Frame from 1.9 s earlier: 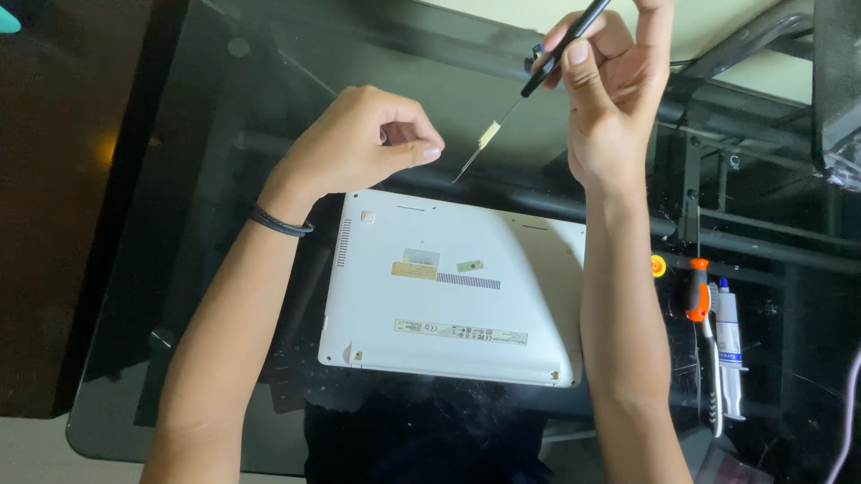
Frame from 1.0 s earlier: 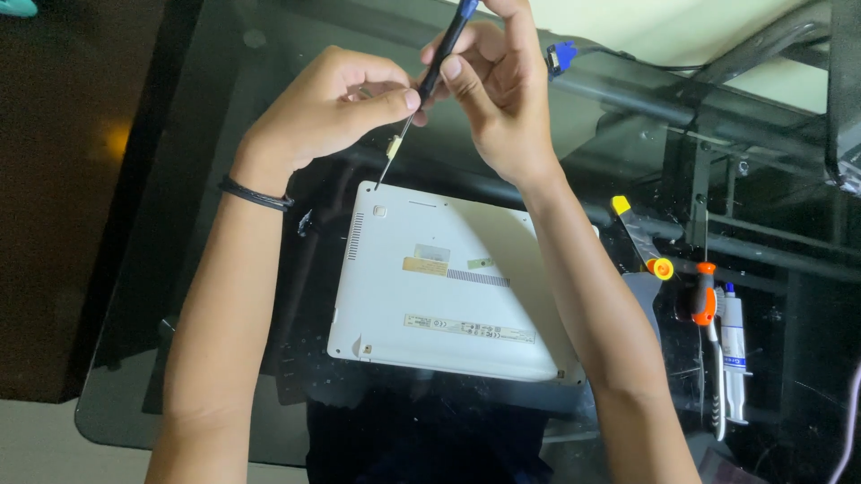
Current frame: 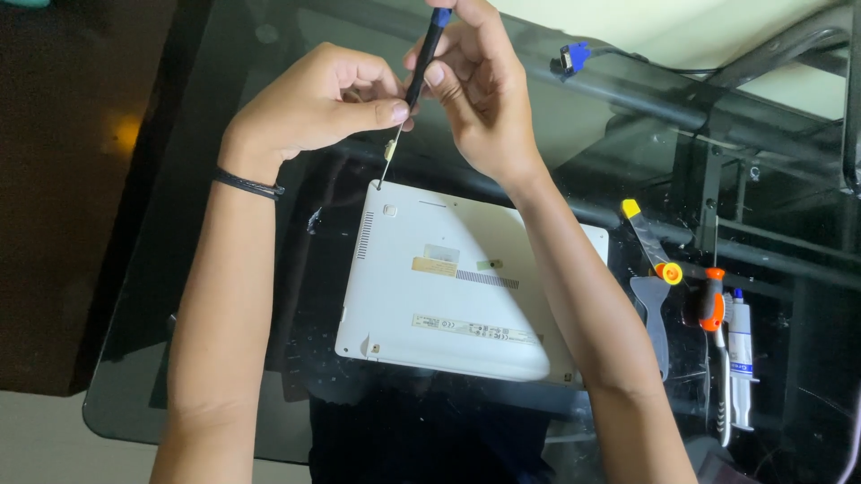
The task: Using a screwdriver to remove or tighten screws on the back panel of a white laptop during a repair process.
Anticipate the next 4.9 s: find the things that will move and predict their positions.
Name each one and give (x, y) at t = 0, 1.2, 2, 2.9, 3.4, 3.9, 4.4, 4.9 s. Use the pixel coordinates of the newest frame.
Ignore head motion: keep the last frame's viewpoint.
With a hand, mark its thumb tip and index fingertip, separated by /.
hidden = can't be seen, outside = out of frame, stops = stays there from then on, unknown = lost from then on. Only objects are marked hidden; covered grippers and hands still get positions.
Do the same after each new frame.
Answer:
black precision screwdriver with blue cap: (413, 95) (399, 89) (391, 92) (393, 96) stops
left hand: (407, 114)/(405, 124) (404, 104)/(403, 104) (387, 108)/(395, 113) (389, 108)/(396, 115) (416, 115)/(377, 105) (409, 109)/(399, 97) (412, 116)/(416, 109) (418, 117)/(372, 109)
right hand: (428, 64)/(435, 9) (394, 69)/outside (377, 75)/(386, 8) (387, 75)/(384, 2) (384, 72)/(389, 5) (400, 68)/outside (387, 64)/(389, 6) (388, 82)/(393, 3)

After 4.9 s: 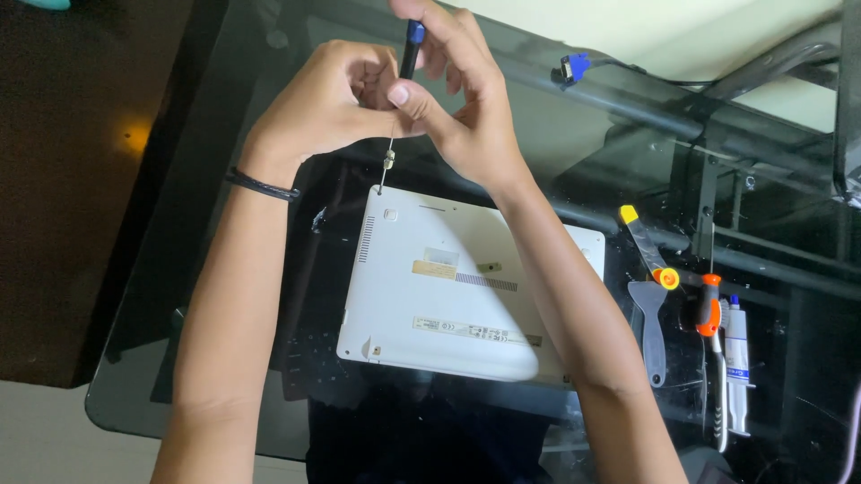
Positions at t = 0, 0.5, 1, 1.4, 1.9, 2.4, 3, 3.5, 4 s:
black precision screwdriver with blue cap: (400, 102) (395, 102) (397, 99) (402, 94) (402, 96) (400, 100) (408, 98) (494, 69) (552, 96)
left hand: (422, 121)/(377, 113) (422, 119)/(408, 96) (412, 114)/(378, 107) (421, 110)/(429, 83) (420, 110)/(402, 103) (420, 115)/(383, 105) (403, 101)/(397, 95) (421, 141)/(425, 133) (454, 181)/(444, 184)
right hand: (394, 86)/(400, 12) (396, 85)/(396, 11) (399, 81)/(401, 8) (416, 66)/outside (414, 67)/outside (401, 73)/(408, 5) (413, 60)/outside (536, 5)/outside (613, 47)/outside

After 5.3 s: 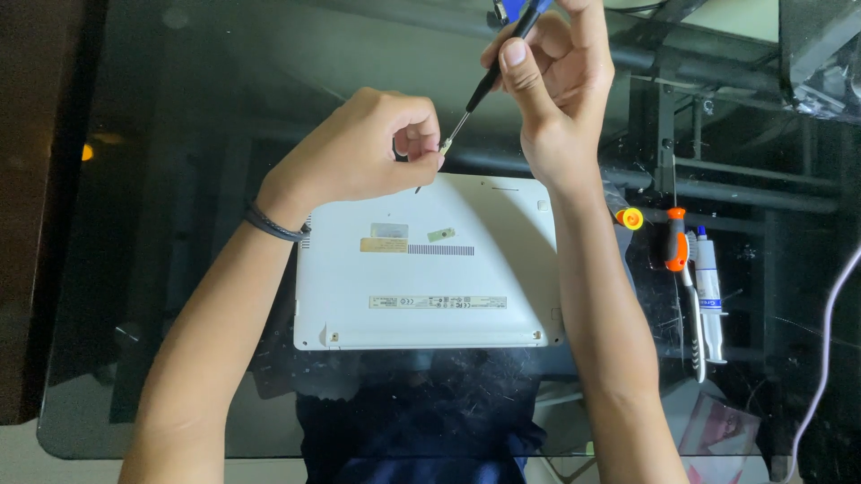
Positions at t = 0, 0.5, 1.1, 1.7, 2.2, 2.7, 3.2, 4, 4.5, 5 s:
black precision screwdriver with blue cap: (478, 97) (505, 111) (510, 110) (510, 105) (496, 117) (499, 136) (489, 138) (485, 151) stops
left hand: (429, 158)/(420, 162) (448, 179)/(436, 184) (457, 182)/(439, 189) (431, 214)/(416, 213) (462, 188)/(439, 190) (470, 158)/(470, 130) (483, 143)/(474, 137) (485, 170)/(471, 157) (483, 174)/(455, 170) (482, 171)/(483, 182)
right hand: (507, 41)/outside (539, 58)/(569, 14) (545, 55)/(570, 11) (555, 46)/(580, 17) (522, 63)/(541, 20) (519, 91)/(524, 41) (506, 104)/(502, 54) (511, 125)/(497, 82) (487, 125)/(477, 74) (504, 126)/(488, 86)

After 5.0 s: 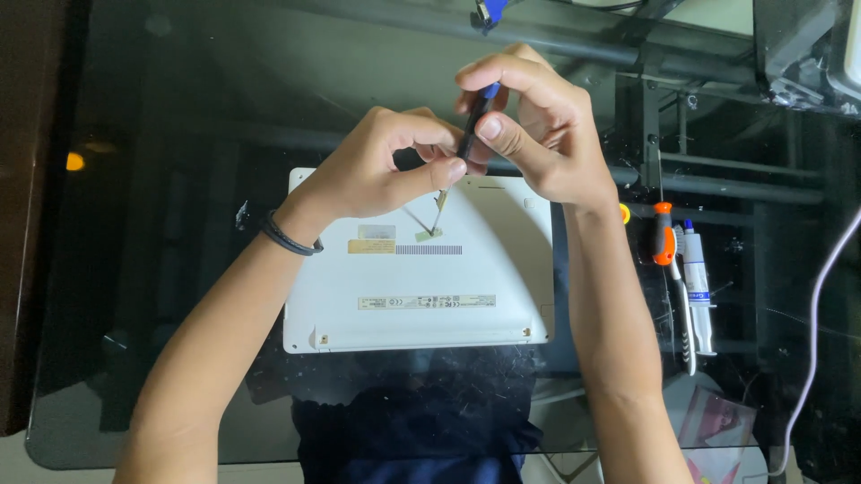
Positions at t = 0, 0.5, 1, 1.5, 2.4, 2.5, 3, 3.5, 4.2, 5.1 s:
left hand: (464, 168)/(465, 179) (475, 167)/(456, 159) (470, 170)/(434, 160) (473, 174)/(463, 162) (466, 163)/(446, 156) (463, 162)/(450, 152) (469, 172)/(440, 157) (468, 179)/(453, 181) (424, 224)/(428, 204) (424, 221)/(425, 203)
right hand: (482, 122)/(465, 84) (469, 118)/(462, 68) (453, 125)/(454, 72) (477, 137)/(453, 71) (448, 122)/(453, 70) (458, 123)/(454, 73) (442, 127)/(463, 59) (476, 132)/(450, 91) (489, 118)/(465, 81) (471, 124)/(455, 67)

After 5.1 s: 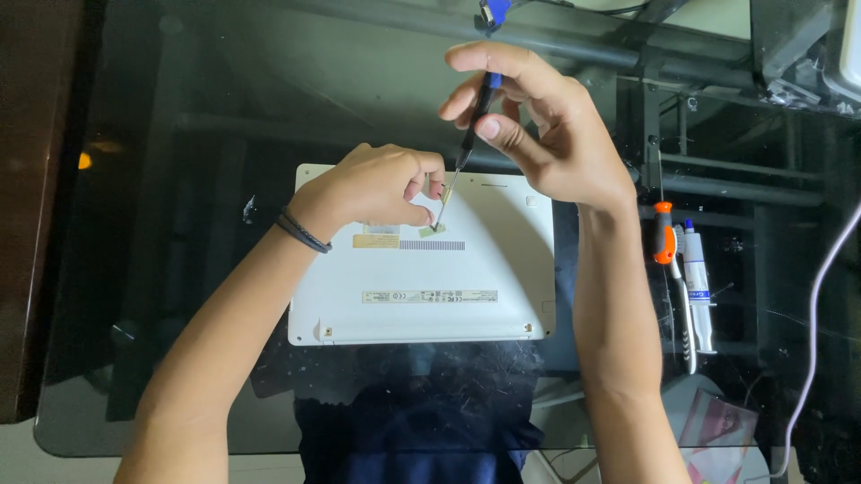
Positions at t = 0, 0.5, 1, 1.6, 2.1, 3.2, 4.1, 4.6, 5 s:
black precision screwdriver with blue cap: (465, 148) (463, 152) (469, 150) (466, 153) (467, 155) (463, 165) (475, 154) (476, 155) (482, 154)
left hand: (427, 219)/(429, 201) (429, 219)/(431, 199) (428, 218)/(431, 201) (428, 219)/(428, 200) (430, 218)/(428, 199) (470, 150)/(480, 150) (487, 165)/(471, 157) (422, 206)/(415, 188) (432, 211)/(416, 189)
right hand: (476, 119)/(460, 64) (471, 126)/(452, 80) (474, 110)/(466, 74) (476, 116)/(465, 84) (476, 116)/(467, 88) (465, 135)/(450, 102) (493, 114)/(475, 73) (492, 120)/(467, 90) (507, 122)/(480, 92)

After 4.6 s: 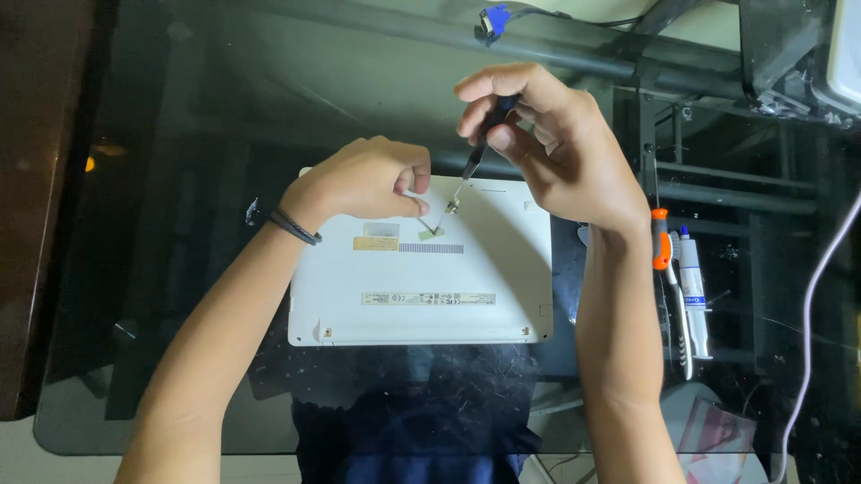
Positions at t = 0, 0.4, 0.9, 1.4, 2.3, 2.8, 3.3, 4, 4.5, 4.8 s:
left hand: (421, 210)/(414, 193) (431, 216)/(416, 194) (431, 215)/(415, 194) (431, 214)/(415, 196) (432, 215)/(414, 198) (431, 214)/(414, 198) (430, 214)/(414, 198) (430, 214)/(415, 195) (477, 173)/(474, 169) (489, 177)/(460, 165)
right hand: (490, 126)/(466, 97) (505, 129)/(478, 99) (495, 135)/(488, 111) (500, 141)/(494, 119) (495, 138)/(498, 97) (495, 146)/(494, 106) (480, 154)/(481, 110) (482, 149)/(479, 85) (474, 149)/(465, 75) (482, 130)/(472, 78)

